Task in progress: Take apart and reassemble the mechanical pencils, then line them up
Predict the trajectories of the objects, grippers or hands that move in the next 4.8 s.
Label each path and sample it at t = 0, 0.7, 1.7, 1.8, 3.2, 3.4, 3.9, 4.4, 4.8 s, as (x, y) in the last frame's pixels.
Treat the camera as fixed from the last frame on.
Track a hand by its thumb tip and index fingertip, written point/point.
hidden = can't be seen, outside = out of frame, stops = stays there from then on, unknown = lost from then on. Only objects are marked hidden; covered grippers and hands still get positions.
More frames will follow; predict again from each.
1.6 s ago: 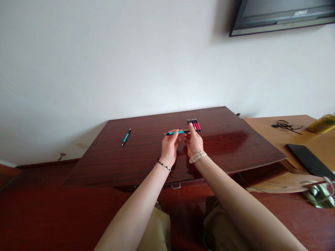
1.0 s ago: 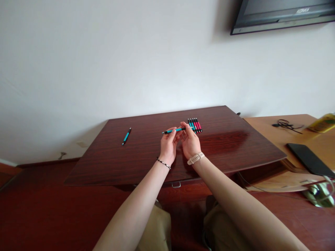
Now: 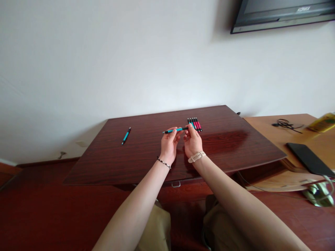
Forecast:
teal mechanical pencil: (176, 130) (176, 130) (177, 131) (177, 131) (178, 131) (178, 131) (177, 131) (179, 129) (187, 132)
left hand: (177, 130)/(175, 129) (177, 129)/(175, 129) (179, 130)/(177, 130) (180, 131)/(177, 130) (164, 127)/(178, 127) (165, 127)/(177, 127) (160, 128)/(177, 125) (158, 127)/(173, 124) (184, 135)/(185, 132)
right hand: (190, 124)/(189, 127) (189, 126)/(187, 124) (190, 124)/(188, 127) (191, 124)/(188, 127) (192, 124)/(188, 128) (192, 124)/(189, 128) (191, 124)/(188, 127) (192, 123)/(190, 125) (197, 122)/(193, 128)

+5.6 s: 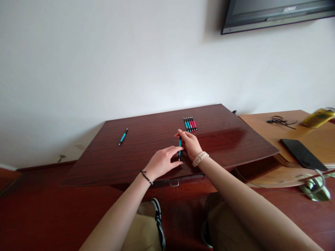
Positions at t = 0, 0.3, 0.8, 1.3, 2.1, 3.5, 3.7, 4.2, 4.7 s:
teal mechanical pencil: (180, 144) (177, 142) (175, 142) (176, 141) (180, 139) (170, 132) (170, 132) (174, 125) (176, 126)
left hand: (182, 163)/(186, 151) (181, 159)/(184, 147) (177, 158)/(181, 147) (176, 152)/(175, 154) (182, 147)/(181, 150) (170, 132)/(166, 120) (171, 132)/(171, 120) (175, 126)/(173, 117) (177, 124)/(177, 117)
right hand: (179, 130)/(178, 137) (176, 133)/(174, 135) (175, 133)/(172, 134) (175, 132)/(173, 133) (179, 132)/(176, 132) (172, 146)/(170, 144) (171, 145)/(171, 142) (172, 139)/(170, 136) (177, 136)/(174, 133)

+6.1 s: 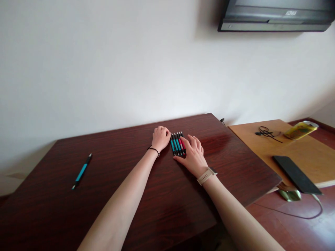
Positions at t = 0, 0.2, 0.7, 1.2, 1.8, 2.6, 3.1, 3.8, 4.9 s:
right hand: (177, 156)/(181, 138) (177, 156)/(181, 138) (177, 155)/(181, 138) (177, 155)/(181, 138) (148, 199)/(148, 183) stops

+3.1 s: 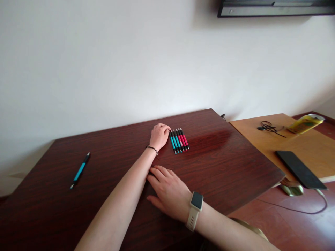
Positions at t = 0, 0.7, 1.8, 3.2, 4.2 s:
teal mechanical pencil: (80, 171) (80, 171) (80, 171) (74, 178) (151, 218)
left hand: (166, 130)/(171, 131) (166, 130)/(171, 132) (165, 131)/(170, 131) (76, 182)/(64, 184) (136, 194)/(135, 192)
right hand: (146, 198)/(147, 181) (146, 198)/(147, 181) (146, 198)/(147, 182) (149, 200)/(146, 182) (169, 183)/(168, 166)

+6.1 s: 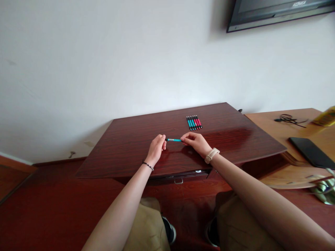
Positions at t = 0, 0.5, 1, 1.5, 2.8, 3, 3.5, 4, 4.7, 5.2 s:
left hand: (164, 135)/(165, 144) (165, 135)/(163, 144) (158, 134)/(156, 141) (145, 140)/(147, 140) (172, 140)/(173, 137) (173, 140)/(173, 137) (173, 140)/(171, 138) (173, 141)/(172, 139) (173, 141)/(171, 138) (170, 139)/(170, 143)
right hand: (181, 139)/(183, 140) (182, 139)/(183, 140) (183, 138)/(184, 139) (183, 138)/(184, 139) (187, 132)/(187, 136) stops

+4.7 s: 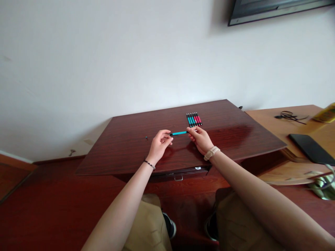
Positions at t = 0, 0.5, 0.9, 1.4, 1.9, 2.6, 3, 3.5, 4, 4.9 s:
teal mechanical pencil: (180, 133) (179, 134) (178, 134) (176, 135) (175, 137) (172, 133) (174, 134) (168, 133) (167, 132) (169, 136)
black pencil grip with inner lead tube: hidden hidden hidden hidden hidden hidden (186, 131) (191, 127) (195, 134) (181, 135)
left hand: (173, 138)/(171, 135) (170, 136)/(170, 140) (169, 134)/(167, 141) (167, 131)/(163, 143) (166, 132)/(163, 143) (162, 131)/(161, 142) (164, 131)/(164, 143) (160, 130)/(159, 142) (159, 131)/(160, 142) (162, 133)/(161, 141)
right hand: (188, 129)/(191, 133) (187, 130)/(189, 134) (185, 130)/(188, 134) (184, 132)/(185, 132) (184, 130)/(183, 135) (185, 133)/(185, 132) (184, 134)/(182, 131) (193, 126)/(192, 126) (192, 127)/(192, 129) (176, 138)/(176, 139)

